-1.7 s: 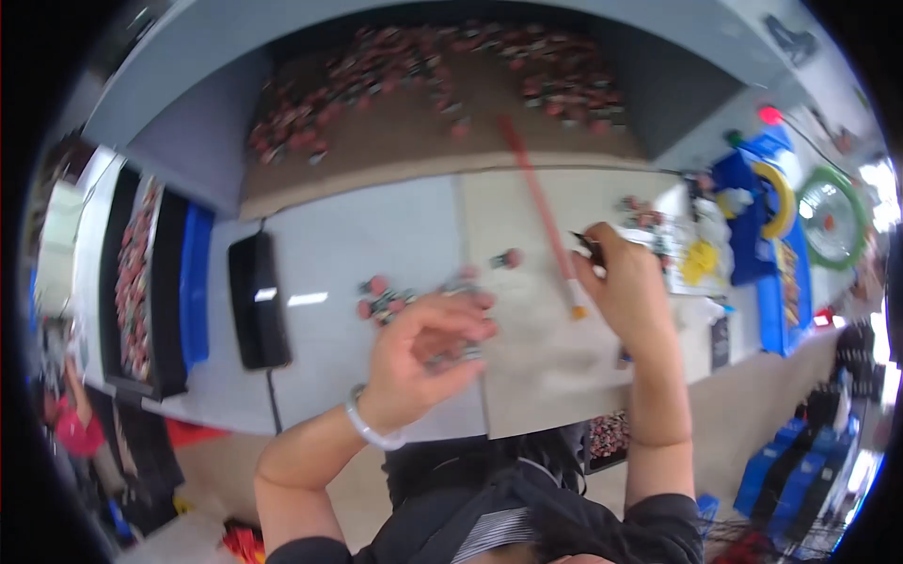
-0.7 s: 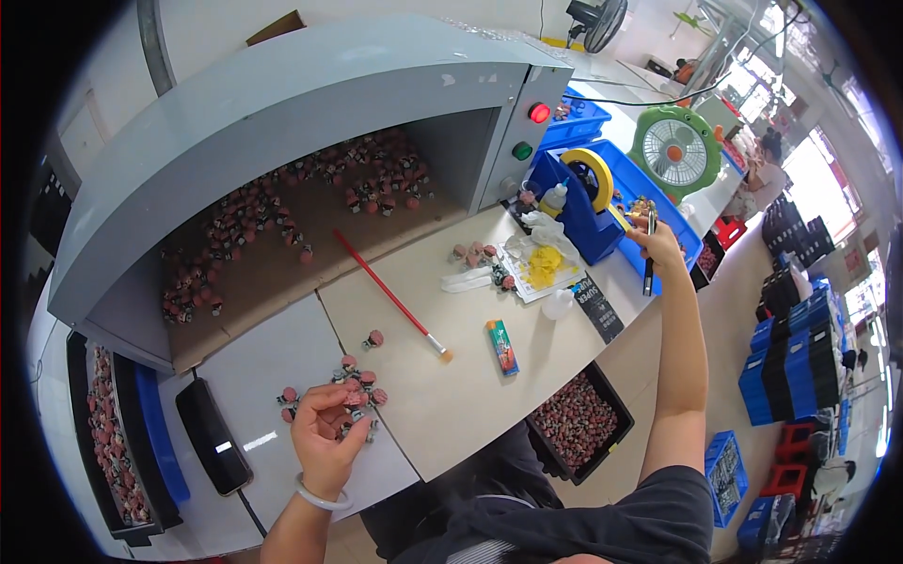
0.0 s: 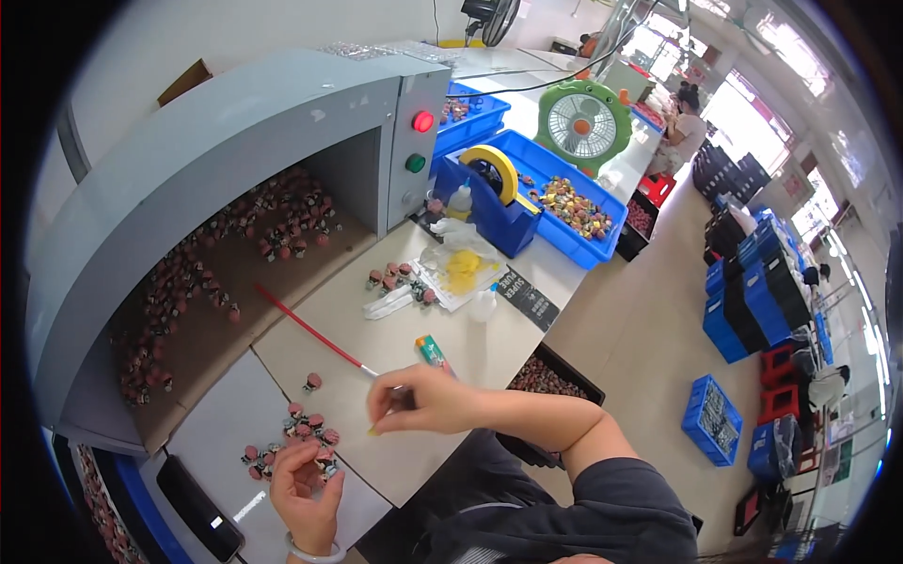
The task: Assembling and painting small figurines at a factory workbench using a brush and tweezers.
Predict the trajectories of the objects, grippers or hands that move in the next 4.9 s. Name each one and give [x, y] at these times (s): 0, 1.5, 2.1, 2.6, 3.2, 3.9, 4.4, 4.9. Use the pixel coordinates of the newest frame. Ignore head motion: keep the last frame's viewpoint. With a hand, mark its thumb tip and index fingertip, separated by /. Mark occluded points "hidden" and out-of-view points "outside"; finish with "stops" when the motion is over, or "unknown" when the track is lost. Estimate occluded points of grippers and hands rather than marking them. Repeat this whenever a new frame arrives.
black metal tweezers: [401, 398] [395, 452] [603, 197] [604, 234] [333, 392] [338, 400] [337, 407] [344, 363]
pink-haired figurine: [325, 462] [343, 492] hidden hidden hidden hidden hidden hidden
pink-haired figurine: hidden hidden hidden hidden [274, 424] [296, 449] [303, 456] [295, 447]
left hand: [337, 478]/[309, 451] [360, 517]/[324, 446] [325, 484]/[301, 448] [215, 452]/[213, 440] [266, 428]/[264, 418] [318, 470]/[286, 433] [324, 472]/[296, 441] [316, 463]/[283, 436]
right hand: [384, 417]/[380, 407] [367, 503]/[348, 498] [587, 192]/[592, 190] [604, 201]/[595, 184] [298, 396]/[291, 390] [310, 411]/[308, 408] [319, 410]/[315, 403] [332, 354]/[324, 345]

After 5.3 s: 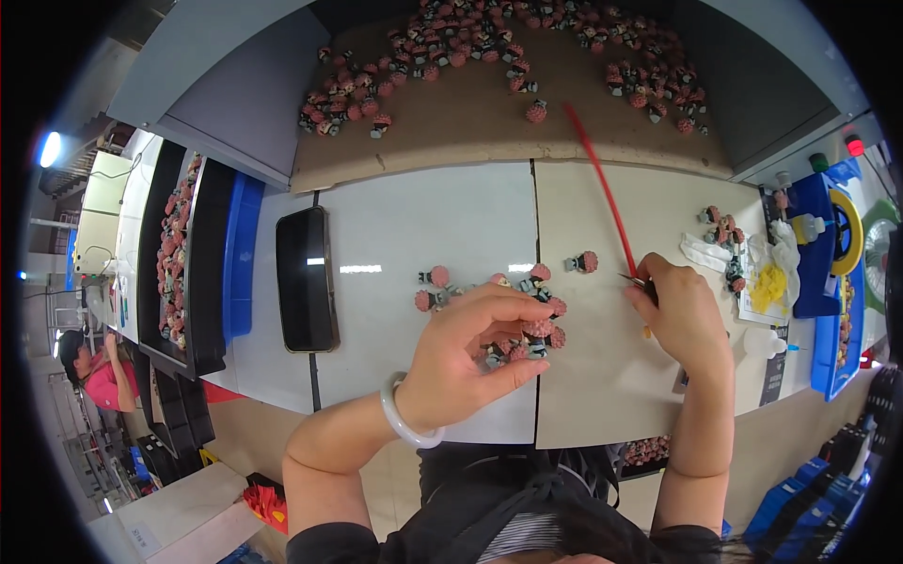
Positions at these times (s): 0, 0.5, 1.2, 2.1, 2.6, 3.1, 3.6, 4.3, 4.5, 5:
red paintbrush: [615, 219] [705, 367] [733, 317] [754, 272] [764, 230] [751, 215] [748, 256] [709, 383] [721, 367] [599, 224]
black metal tweezers: [643, 285] [649, 373] [661, 336] [668, 305] [675, 285] [663, 282] [657, 302] [642, 390] [659, 379] [637, 299]
pink-haired figurine: [536, 337] [520, 356] [543, 345] [418, 288] hidden hidden hidden hidden hidden hidden
pink-haired figurine: [583, 262] [583, 262] [583, 262] [583, 262] [583, 262] [558, 320] [535, 354] stops
left hand: [537, 371]/[546, 313] [542, 364]/[541, 326] [547, 374]/[533, 330] [437, 316]/[388, 257] [341, 239]/[339, 206] [560, 331]/[579, 315] [533, 382]/[543, 328] [535, 376]/[545, 331] [538, 376]/[539, 325] [532, 389]/[536, 325]
right hand: [634, 293]/[652, 284] [588, 356]/[614, 345] [616, 313]/[629, 316] [634, 287]/[643, 299] [654, 267]/[662, 281] [641, 264]/[653, 274] [630, 285]/[640, 294] [578, 373]/[581, 367] [587, 351]/[594, 343] [625, 308]/[639, 290]

